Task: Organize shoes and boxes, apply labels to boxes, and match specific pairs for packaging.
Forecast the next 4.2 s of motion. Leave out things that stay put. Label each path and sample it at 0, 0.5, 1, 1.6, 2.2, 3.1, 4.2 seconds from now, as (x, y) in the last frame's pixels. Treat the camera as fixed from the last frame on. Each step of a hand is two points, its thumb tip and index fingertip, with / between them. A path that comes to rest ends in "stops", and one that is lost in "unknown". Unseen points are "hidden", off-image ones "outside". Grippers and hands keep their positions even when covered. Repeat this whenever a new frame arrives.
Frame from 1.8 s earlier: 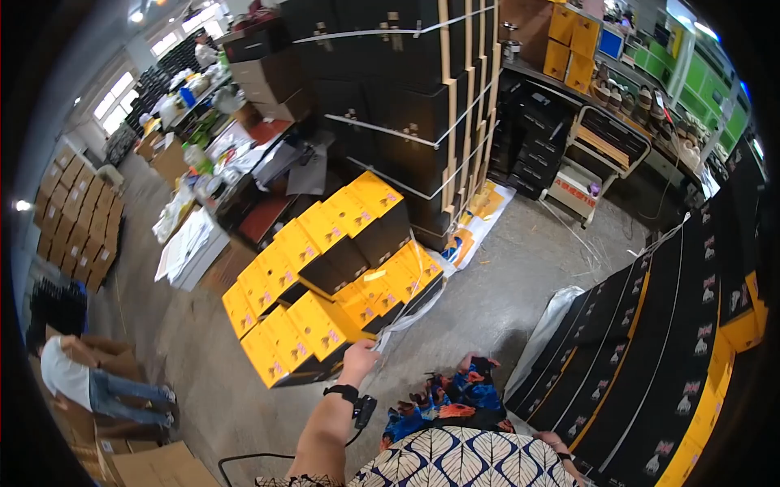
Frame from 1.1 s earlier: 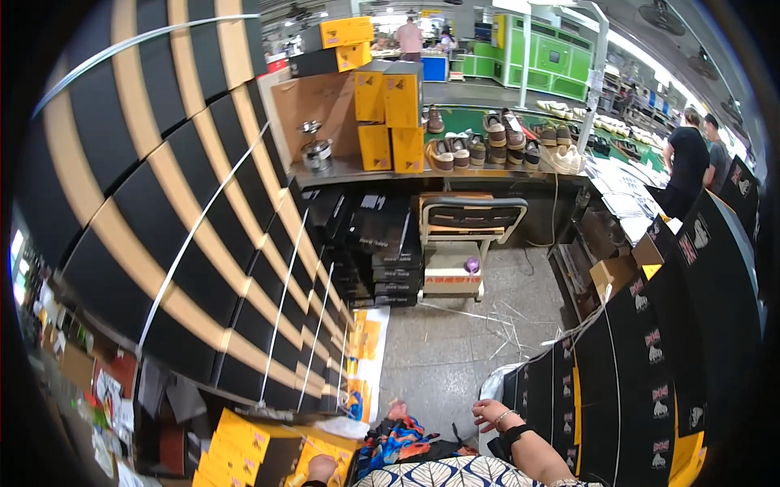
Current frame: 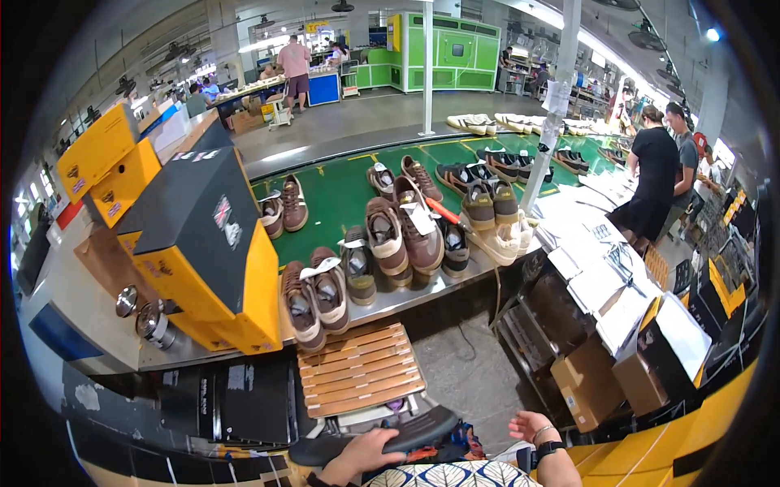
chair with wooden slat seat: (363, 384) (369, 381) (389, 342) stops
left hand: (401, 459)/(396, 435) (394, 472)/(377, 447) (373, 369)/(361, 371) (293, 219)/(281, 220) (286, 218)/(262, 212) (305, 223)/(285, 220) (315, 189)/(287, 200)
right hand: (519, 412)/(514, 415) (500, 331)/(499, 332) (486, 261)/(482, 263) (412, 199)/(407, 191) (413, 200)/(411, 196) (412, 198)/(413, 197) (400, 200)/(398, 202)

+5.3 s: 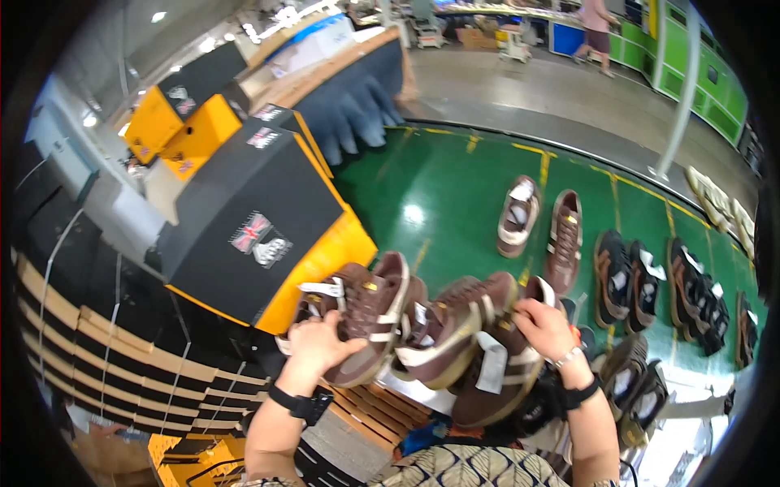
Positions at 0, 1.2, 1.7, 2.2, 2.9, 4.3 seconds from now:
pair of brown sneakers with white stripes: (541, 229) (541, 224) (539, 231) (535, 229) (525, 227) (442, 289)
left hand: (364, 345)/(335, 316) (540, 241)/(519, 211) (546, 249)/(520, 220) (548, 250)/(518, 227) (534, 246)/(507, 222) (433, 305)/(415, 272)
right hand: (517, 316)/(517, 311) (630, 298)/(635, 299) (597, 301)/(610, 298) (600, 299)/(598, 302) (601, 305)/(598, 307) (643, 303)/(631, 297)

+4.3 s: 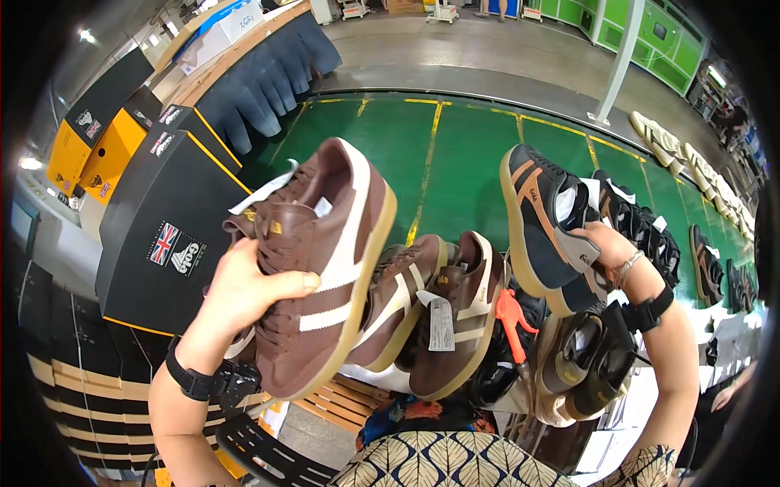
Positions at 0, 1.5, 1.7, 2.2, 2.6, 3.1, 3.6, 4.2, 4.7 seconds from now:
pair of brown sneakers with white stripes: (311, 262) (383, 294) (386, 293) (374, 300) (395, 273) stops
pair of black sneakers with tan stripes: (555, 231) (502, 265) (499, 254) (443, 230) (295, 275) (245, 312) (238, 310) (236, 321) (236, 321)
black and yellow shoe box: (171, 243) (171, 243) (171, 243) (171, 243) (171, 243) (171, 243) (171, 243) (170, 248) (176, 202)
left hand: (311, 279)/(299, 249) (393, 366)/(350, 321) (388, 370)/(351, 322) (341, 367)/(313, 331) (214, 333)/(214, 323) (195, 351)/(207, 328) (150, 314)/(115, 299) (158, 309)/(126, 306) (164, 317)/(122, 300)
right hand: (575, 247)/(560, 241) (522, 274)/(509, 285) (507, 264)/(495, 278) (429, 246)/(421, 263) (287, 296)/(273, 284) (200, 348)/(213, 329) (204, 376)/(216, 336) (222, 216)/(223, 174) (230, 125)/(234, 105)

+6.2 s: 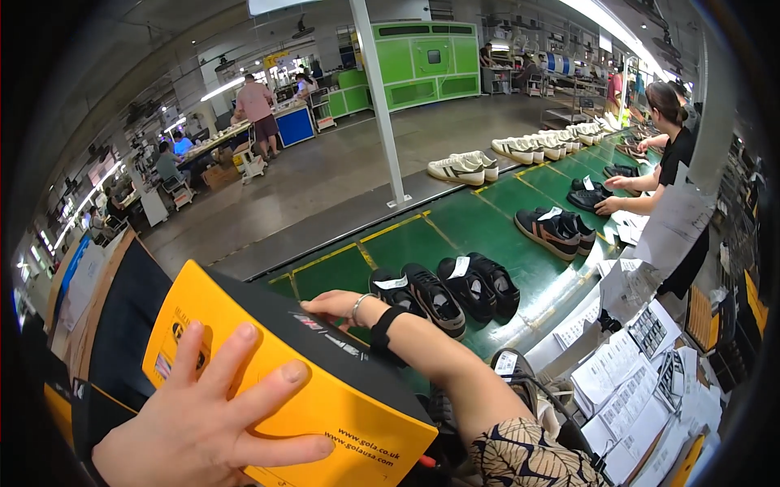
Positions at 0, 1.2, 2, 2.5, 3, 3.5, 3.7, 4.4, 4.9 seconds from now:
pair of black sneakers with tan stripes: (417, 298) (417, 298) (417, 298) (417, 298) (417, 298) (417, 298) (417, 298) (384, 315) (384, 315)
black and yellow shoe box: (286, 377) (282, 325) (278, 341) (274, 346) (272, 345) (265, 346) (266, 346) (263, 342) (295, 340)
white barcode label: (390, 284) (376, 294) (304, 297) (311, 330) (305, 336) (297, 338) (291, 341) (294, 340) hidden
left hand: (260, 467)/(326, 448) (286, 361)/(266, 314) (275, 331)/(267, 323) (288, 352)/(277, 355) (282, 359)/(272, 362) (278, 357)/(263, 352) (265, 339)/(257, 326) (293, 392)/(274, 333) (306, 393)/(296, 359)
right hand: (301, 305)/(307, 316) (394, 286)/(403, 277) (318, 281)/(317, 273) (317, 311)/(315, 293) (314, 316)/(313, 301) (314, 319)/(302, 296) (298, 361)/(281, 342) (419, 331)/(403, 311) (411, 331)/(401, 328)

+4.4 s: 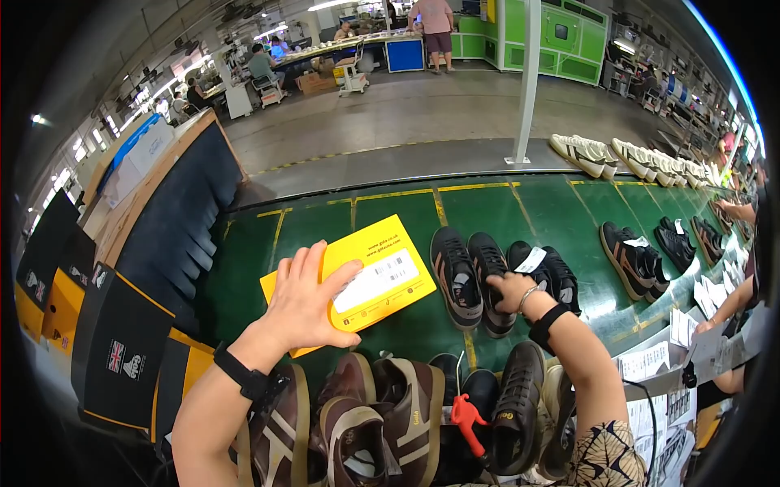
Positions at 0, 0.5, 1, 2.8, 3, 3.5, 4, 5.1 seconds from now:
pair of black sneakers with tan stripes: (473, 280) (470, 279) (398, 254) (335, 279) (334, 275) (339, 223) (337, 226) (312, 236)
black and yellow shoe box: (350, 284) (375, 276) (359, 294) (321, 318) stops
red air blow gun: (467, 422) (467, 422) (467, 422) (425, 329) (429, 334) (439, 308) (451, 229) (410, 307)
left hand: (352, 341)/(356, 267) (357, 336)/(360, 296) (341, 341)/(340, 324) (347, 286)/(330, 287) (339, 293)/(333, 292) (302, 263)/(299, 257) (292, 269)/(290, 258) (288, 270)/(280, 268)
right hand: (496, 309)/(487, 280) (485, 303)/(476, 296) (406, 272)/(398, 255) (418, 343)/(432, 351) (421, 352)/(436, 356) (431, 331)/(441, 330) (430, 245)/(437, 259) (406, 331)/(426, 328)

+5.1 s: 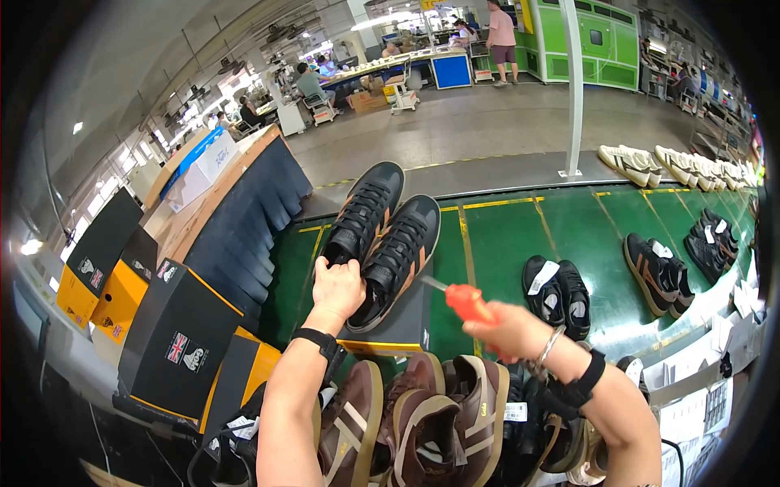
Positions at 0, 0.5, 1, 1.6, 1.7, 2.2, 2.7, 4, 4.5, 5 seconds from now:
pair of black sneakers with tan stripes: (381, 246) (390, 252) (370, 290) (351, 300) (360, 299) (358, 296) (281, 361) hidden hidden hidden
red air blow gun: (469, 307) (429, 258) (441, 331) (433, 351) (456, 356) (484, 346) (506, 341) hidden hidden hidden
left hand: (359, 276)/(352, 273) (365, 283)/(363, 277) (375, 294)/(363, 301) (342, 292)/(349, 284) (346, 282)/(352, 269) (364, 306)/(369, 288) (401, 347)/(398, 340) unknown
right hand: (465, 327)/(482, 327) (425, 282)/(444, 281) (440, 350)/(462, 344) (437, 376)/(445, 377) (459, 379)/(472, 381) (477, 374)/(489, 359) (500, 359)/(503, 352) unknown

